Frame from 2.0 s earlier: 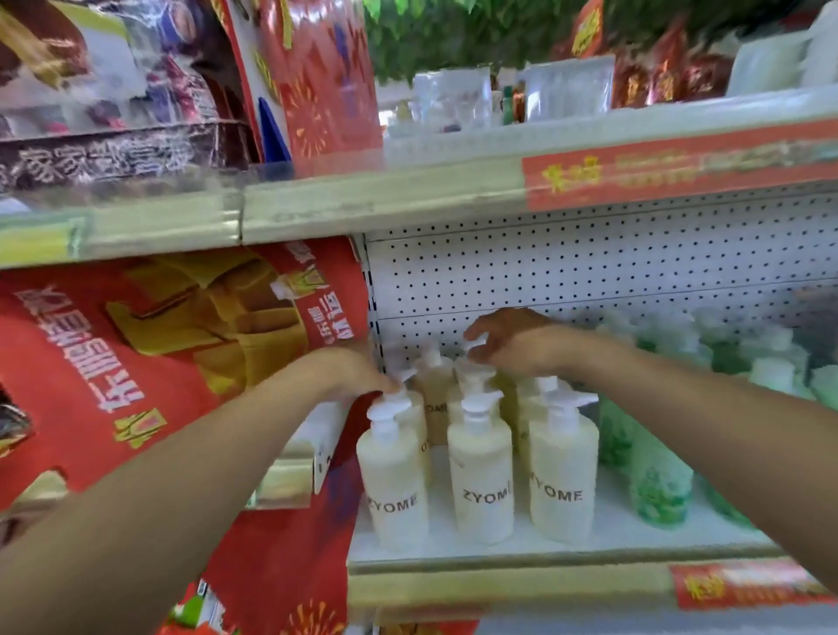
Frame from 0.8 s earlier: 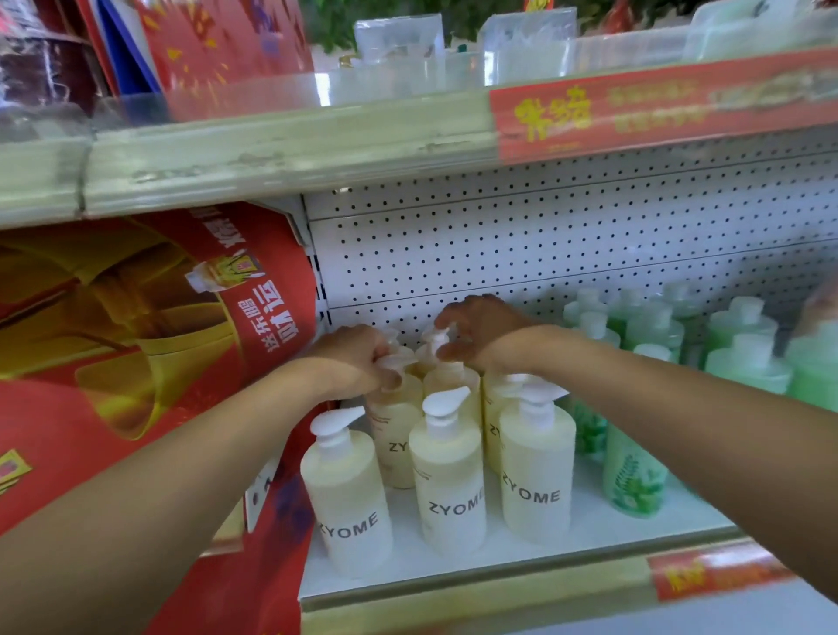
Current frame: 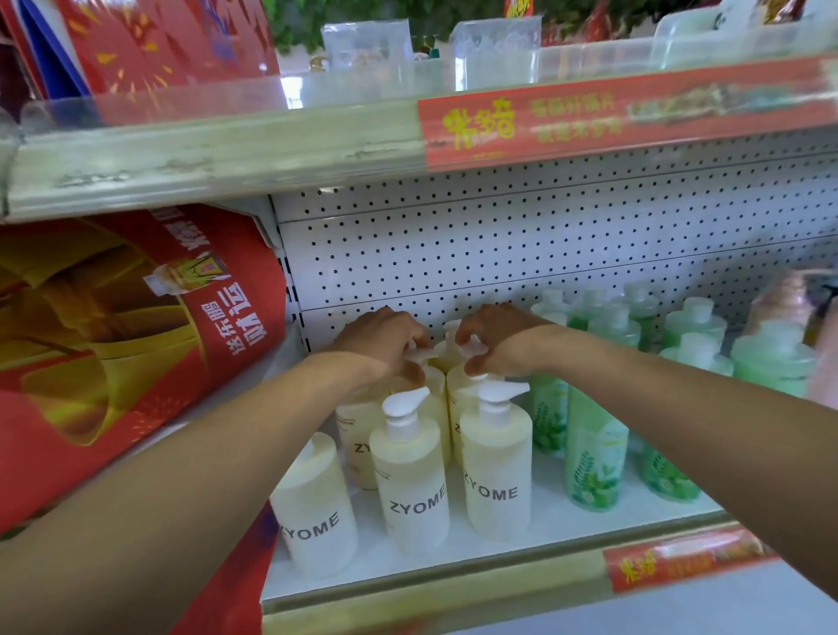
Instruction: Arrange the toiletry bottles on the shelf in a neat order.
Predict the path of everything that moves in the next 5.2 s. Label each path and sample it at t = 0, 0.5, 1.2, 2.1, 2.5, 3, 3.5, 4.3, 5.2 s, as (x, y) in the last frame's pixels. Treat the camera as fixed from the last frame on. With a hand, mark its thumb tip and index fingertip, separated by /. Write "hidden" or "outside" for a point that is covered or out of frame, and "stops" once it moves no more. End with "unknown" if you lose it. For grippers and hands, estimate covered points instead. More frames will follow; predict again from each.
cream ZYOME pump bottle: (313, 507) (313, 507) (314, 502) (366, 475) (367, 466) (367, 459) stops
cream ZYOME pump bottle: (411, 479) (411, 479) (412, 482) (429, 467) (431, 462) (433, 459) (433, 456) (431, 455) (439, 464)
cream ZYOME pump bottle: (498, 467) (498, 467) (498, 467) (492, 472) (502, 448) (499, 441) stops
left hand: (426, 378)/(426, 351) (413, 337)/(415, 316) (340, 455)/(291, 378) (398, 499)/(335, 416) (403, 517)/(350, 459) (405, 506)/(351, 453) (436, 522)/(340, 452) (402, 510)/(358, 460) (400, 509)/(358, 458)
right hand: (462, 372)/(454, 342) (463, 358)/(457, 322) (390, 482)/(366, 417) (454, 437)/(466, 354) (459, 518)/(517, 449) (482, 497)/(502, 439) (442, 521)/(534, 428) (486, 495)/(509, 437) (488, 494)/(502, 435)

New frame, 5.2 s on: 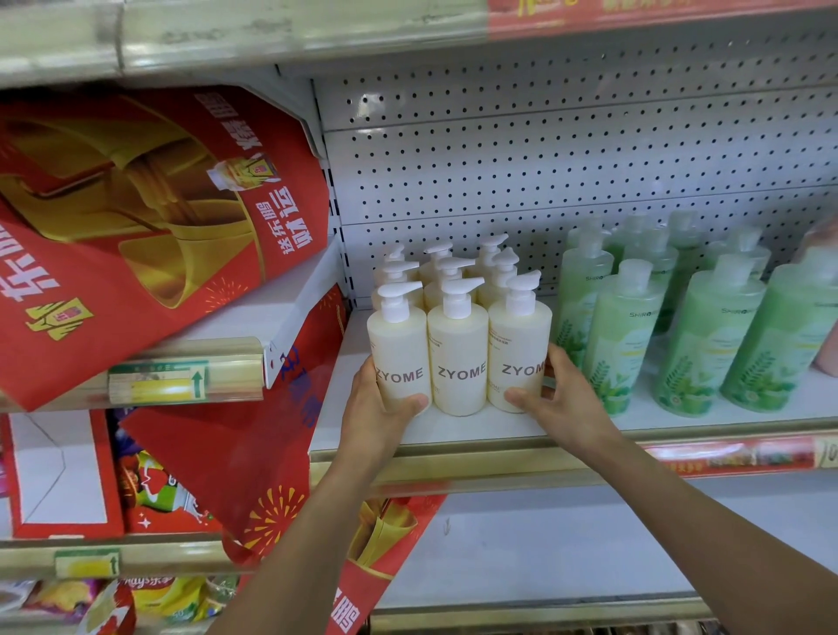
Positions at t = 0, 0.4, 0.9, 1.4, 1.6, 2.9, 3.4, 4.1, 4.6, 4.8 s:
green bottle with clear cap: (581, 288) (581, 288) (581, 288) (581, 288) (596, 284) (744, 239) outside stops
green bottle with clear cap: (651, 257) (651, 257) (651, 257) (651, 257) (651, 257) (669, 262) (689, 250) (708, 246) (793, 212) (793, 212)
green bottle with clear cap: (738, 251) (738, 251) (738, 251) (738, 251) (738, 251) (738, 251) (758, 275) (718, 276) (766, 225) (766, 225)
left hand: (426, 397)/(392, 353) (425, 399)/(395, 353) (441, 405)/(393, 365) (666, 368)/(652, 315) (669, 283)/(666, 251) (627, 242)/(607, 240) (664, 230)/(650, 205) (683, 263)/(673, 222) (717, 209)/(697, 184) (718, 290)/(687, 229)
right hand: (507, 391)/(525, 344) (506, 392)/(523, 343) (563, 416)/(564, 359) (777, 336)/(757, 311) outside/(816, 237) (657, 233)/(658, 231) (735, 230)/(715, 221) (709, 236)/(694, 226) (736, 201)/(707, 186) (786, 304)/(718, 238)

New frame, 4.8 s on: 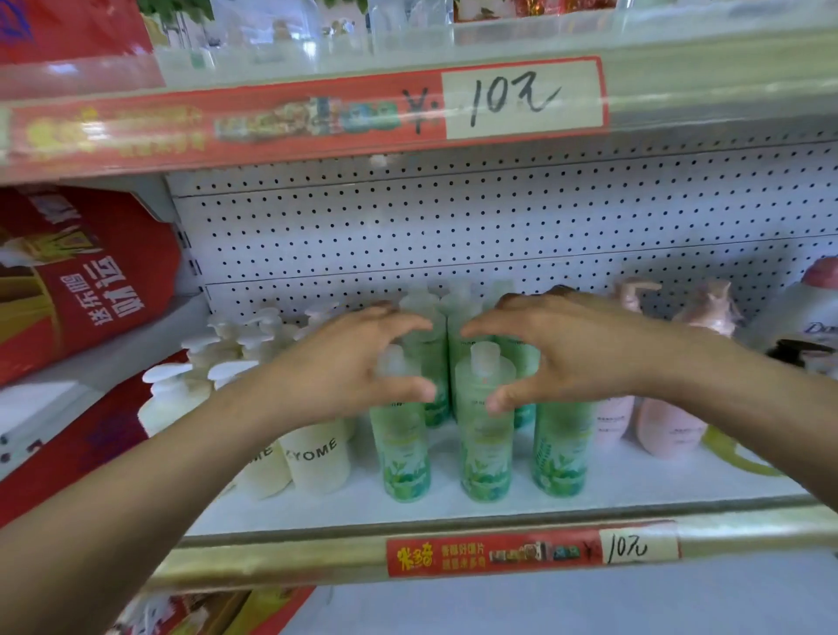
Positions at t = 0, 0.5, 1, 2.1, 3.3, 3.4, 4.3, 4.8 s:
green bottle with clear cap: (401, 432) (415, 417) (427, 402) (430, 410) (424, 391) (425, 389) (425, 393) (422, 402)
green bottle with clear cap: (486, 426) (481, 418) (474, 402) (476, 401) (475, 394) (475, 393) (474, 396) (473, 402)
green bottle with clear cap: (563, 432) (563, 432) (563, 432) (530, 403) (526, 391) (527, 392) (526, 394) (526, 400)
green bottle with clear cap: (426, 360) (426, 360) (426, 360) (426, 360) (426, 360) (426, 360) (429, 307) (424, 318)
green bottle with clear cap: (467, 327) (467, 327) (467, 327) (467, 327) (467, 327) (467, 327) (471, 307) (470, 316)
green bottle with clear cap: (517, 360) (517, 360) (517, 360) (517, 360) (517, 360) (517, 360) (517, 314) (517, 319)
left hand: (436, 389)/(437, 317) (412, 404)/(428, 334) (426, 388)/(437, 322) (474, 394)/(488, 310) (465, 428)/(406, 375) (451, 401)/(402, 362) (417, 357)/(438, 357) (414, 360)/(421, 357)
right hand: (481, 410)/(453, 330) (475, 403)/(455, 343) (469, 381)/(441, 322) (529, 396)/(506, 335) (503, 432)/(540, 378) (507, 420)/(541, 365) (562, 350)/(513, 363) (561, 342)/(503, 355)

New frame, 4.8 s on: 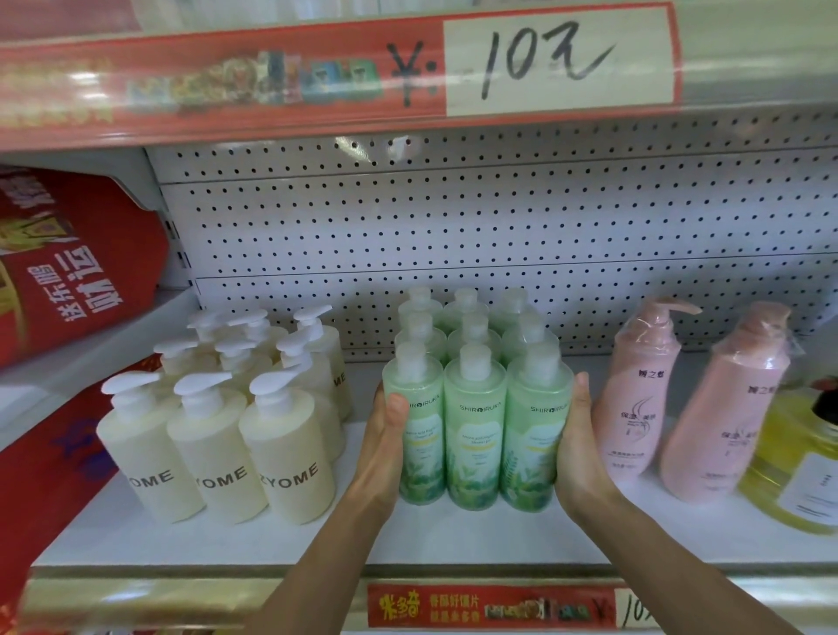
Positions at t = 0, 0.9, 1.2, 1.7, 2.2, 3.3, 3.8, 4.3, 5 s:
left hand: (408, 383)/(418, 372) (474, 493)/(415, 394) (477, 493)/(415, 399) (396, 281)/(391, 252) (428, 299)/(424, 308) (476, 306)/(485, 292) (441, 252)/(442, 239) (484, 521)/(404, 397) (483, 513)/(405, 412)
right hand: (579, 368)/(511, 375) (510, 457)/(523, 398) (497, 470)/(522, 407) (542, 275)/(530, 251) (461, 302)/(471, 300) (523, 302)/(532, 296) (489, 272)/(492, 274) (491, 525)/(536, 410) (497, 508)/(530, 426)

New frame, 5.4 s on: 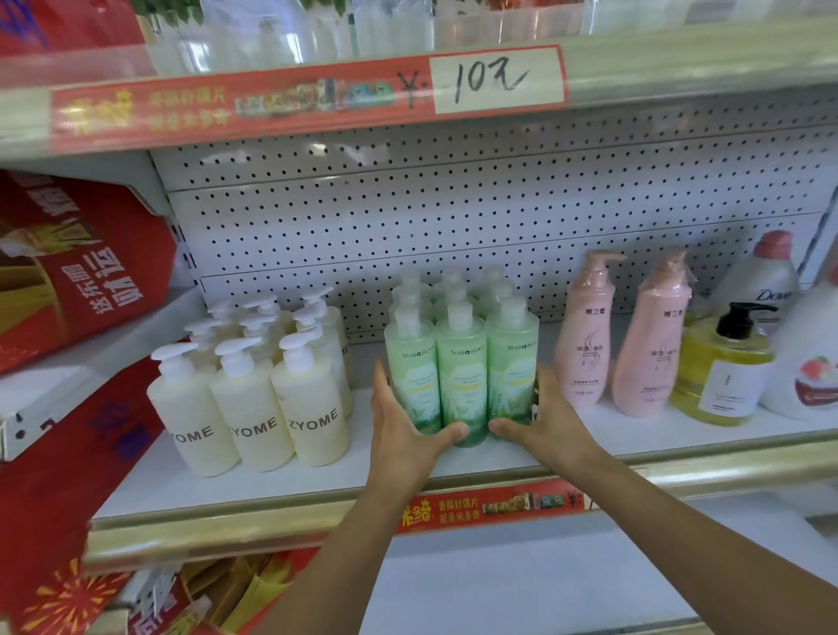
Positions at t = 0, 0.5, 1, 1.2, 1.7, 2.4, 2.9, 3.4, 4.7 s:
green bottle with clear cap: (462, 374) (486, 365) stops
green bottle with clear cap: (512, 368) (535, 355) stops
pink pump bottle: (584, 334) (584, 334) (584, 334) (584, 334) (593, 336) (583, 323) (569, 316) (579, 278) (579, 278)
pink pump bottle in plastic wrap: (652, 340) (652, 340) (652, 340) (652, 340) (658, 337) (656, 340) (653, 340) (620, 347) (592, 355)
left hand: (476, 429)/(392, 355) (507, 496)/(477, 422) (656, 337)/(635, 274) (630, 293)/(612, 227) (607, 319)/(603, 251) (587, 301)/(582, 254) (573, 298)/(563, 248) (657, 253)/(634, 244) (631, 295)/(613, 253)
right hand: (494, 427)/(514, 366) (617, 455)/(624, 413) (706, 305)/(715, 244) (679, 298)/(673, 239) (664, 313)/(655, 277) (662, 314)/(652, 281) (659, 315)/(654, 287) (624, 324)/(622, 294) (649, 350)/(641, 305)

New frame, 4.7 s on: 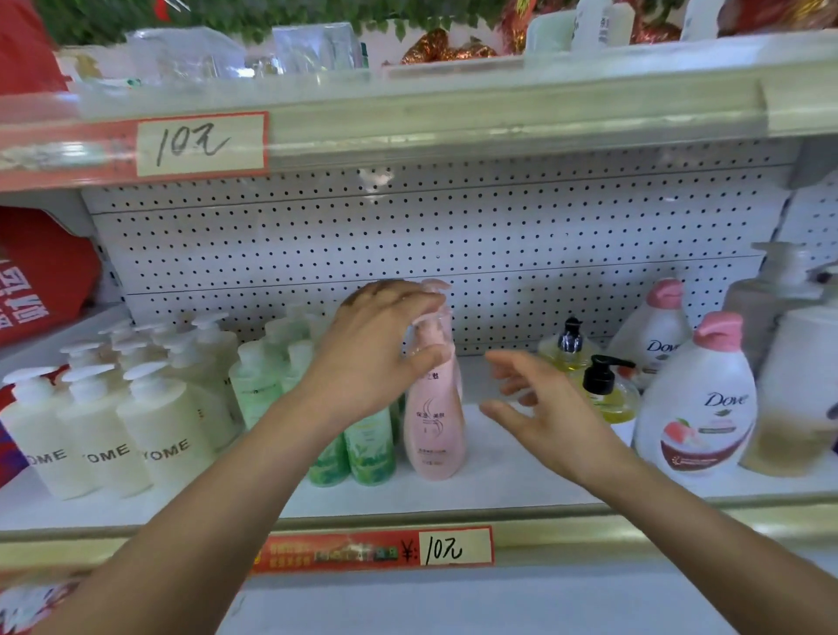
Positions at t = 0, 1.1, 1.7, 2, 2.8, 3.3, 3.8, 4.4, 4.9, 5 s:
yellow bottle with black pump: (605, 412) (610, 428) (612, 428) (607, 429) (563, 425) (530, 431) (525, 431) stops
yellow bottle with black pump: (568, 360) (576, 359) (554, 375) (550, 375) (601, 366) stops
left hand: (446, 348)/(444, 302) (594, 339)/(579, 315) (542, 341)/(541, 320) (528, 338)/(526, 317) (550, 372)/(553, 342) (533, 364)/(530, 358) (543, 378)/(526, 332) (565, 478)/(498, 397) (544, 492)/(509, 423) (532, 494)/(513, 424)
right hand: (480, 404)/(484, 355) (615, 403)/(579, 341) (611, 416)/(576, 363) (622, 416)/(576, 368) (566, 433)/(574, 348) (532, 457)/(541, 400) (538, 452)/(543, 395) (575, 347)/(546, 366) (547, 399)/(533, 396) (564, 463)/(528, 421)

